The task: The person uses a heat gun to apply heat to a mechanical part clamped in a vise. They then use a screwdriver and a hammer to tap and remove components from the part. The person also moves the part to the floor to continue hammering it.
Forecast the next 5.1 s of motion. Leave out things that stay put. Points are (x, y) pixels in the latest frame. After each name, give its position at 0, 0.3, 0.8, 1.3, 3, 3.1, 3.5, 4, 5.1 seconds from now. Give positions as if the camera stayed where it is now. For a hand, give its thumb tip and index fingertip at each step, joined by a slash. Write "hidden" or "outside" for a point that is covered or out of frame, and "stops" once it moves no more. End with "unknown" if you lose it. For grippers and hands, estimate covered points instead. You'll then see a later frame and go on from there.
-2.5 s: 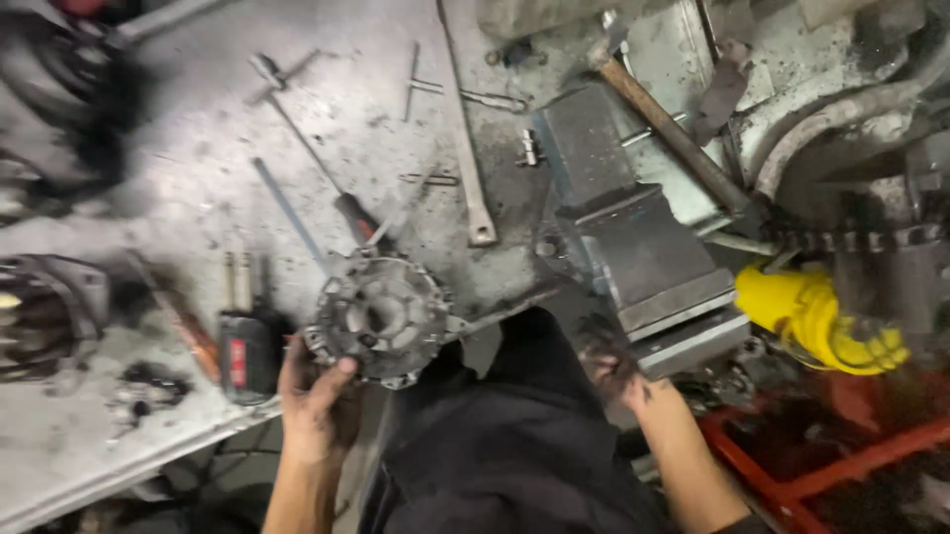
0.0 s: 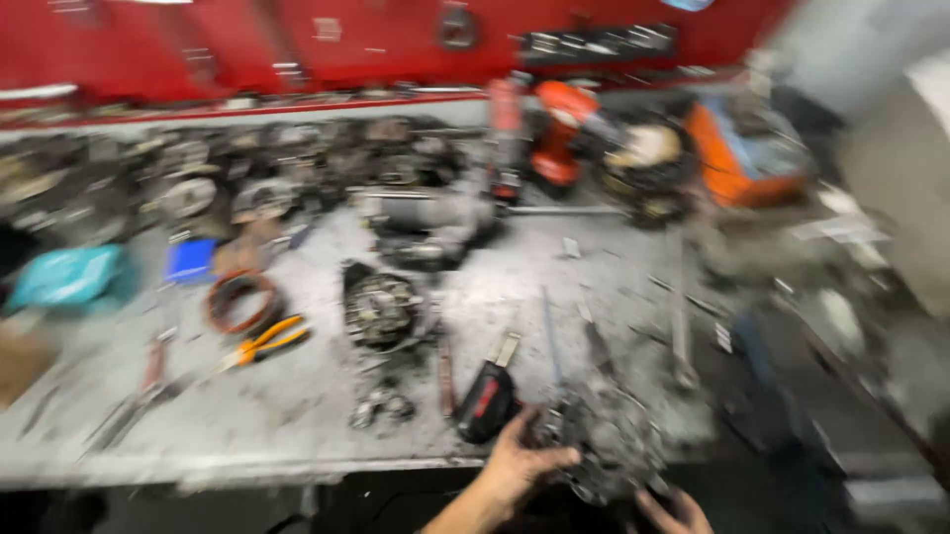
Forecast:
round aluminium alternator housing: (601, 442) (653, 395) (776, 331) (916, 295) (692, 395) (651, 450) outside outside outside
wooden-handled hammer: (839, 335) (839, 335) (839, 335) (839, 335) hidden hidden outside outside outside
long thin steel rod: (609, 358) (609, 358) (609, 358) (598, 363) hidden hidden outside outside outside
left hand: (573, 459)/(561, 409) (570, 454)/(566, 411) (575, 462)/(558, 428) (603, 482)/(574, 449) (565, 521)/(556, 461) outside/(548, 501) outside outside outside

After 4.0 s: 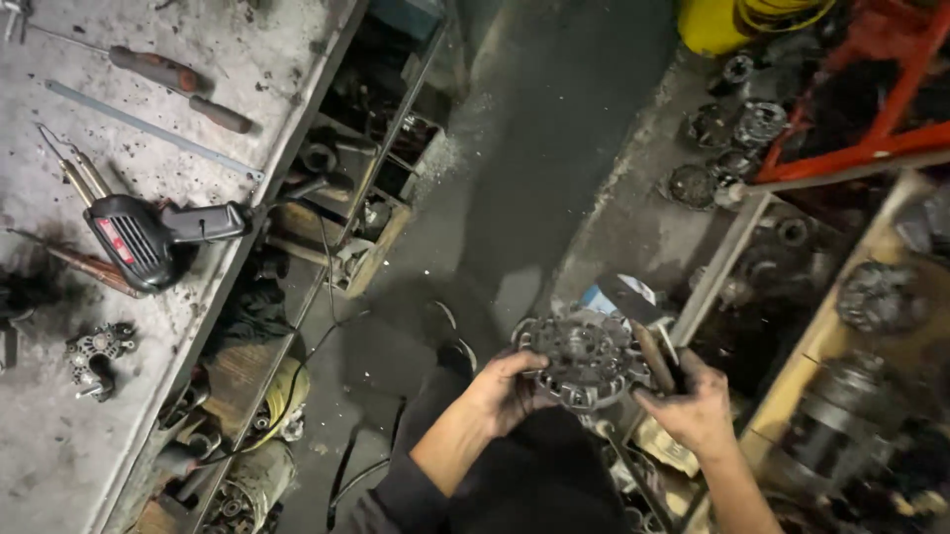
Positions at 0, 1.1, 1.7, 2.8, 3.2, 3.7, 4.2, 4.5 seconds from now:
round aluminium alternator housing: (582, 357) (528, 202) (537, 169) stops
wooden-handled hammer: (652, 349) (600, 262) (590, 251) (590, 243) (591, 247) (608, 227) (610, 221) (615, 223)
long thin steel rod: (671, 353) (614, 272) (604, 258) (512, 183) (519, 178) (563, 234) hidden hidden
left hand: (541, 355)/(550, 346) (524, 239)/(506, 233) (533, 247)/(527, 239) (523, 186)/(520, 178) (524, 178)/(522, 171) (556, 224)/(555, 216) (535, 197)/(541, 190) (531, 189)/(533, 185)
right hand: (638, 388)/(666, 362) (589, 282)/(606, 276) (579, 270)/(594, 265) (581, 258)/(582, 247) (582, 263)/(583, 253) (579, 234)/(591, 231) (583, 229)/(593, 221) (592, 232)/(604, 221)

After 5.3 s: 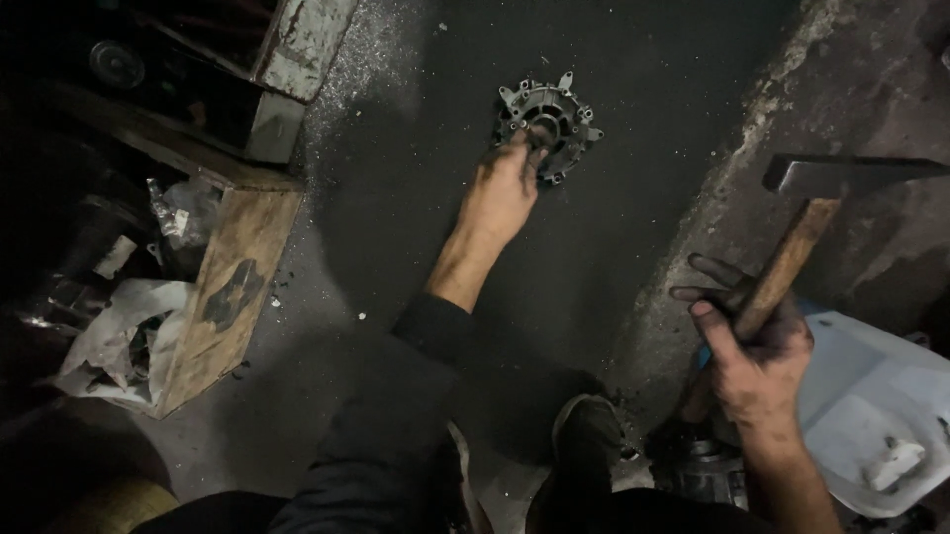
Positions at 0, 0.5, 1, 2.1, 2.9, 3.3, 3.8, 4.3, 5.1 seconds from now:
round aluminium alternator housing: (545, 129) (545, 129) (545, 129) (545, 129) (545, 129) (539, 127) (445, 98) (427, 232) (471, 338)
wooden-handled hammer: (775, 279) (714, 247) (686, 217) (669, 208) (734, 228) (669, 243) (649, 239) (642, 229) (625, 244)
long thin steel rod: hidden hidden hidden hidden hidden (495, 187) (399, 156) (394, 274) (446, 342)
left hand: (528, 164)/(532, 144) (541, 171)/(555, 132) (546, 170)/(571, 134) (546, 169)/(566, 133) (526, 97)/(522, 98) (520, 191)/(526, 140) (444, 171)/(433, 114) (439, 291)/(417, 248) (493, 377)/(476, 326)
right hand: (703, 304)/(727, 268) (713, 284)/(728, 294) (689, 263)/(723, 276) (668, 241)/(693, 261) (721, 261)/(721, 276) (668, 277)/(688, 281) (633, 284)/(663, 239) (552, 187)/(559, 150) (633, 294)/(653, 282)

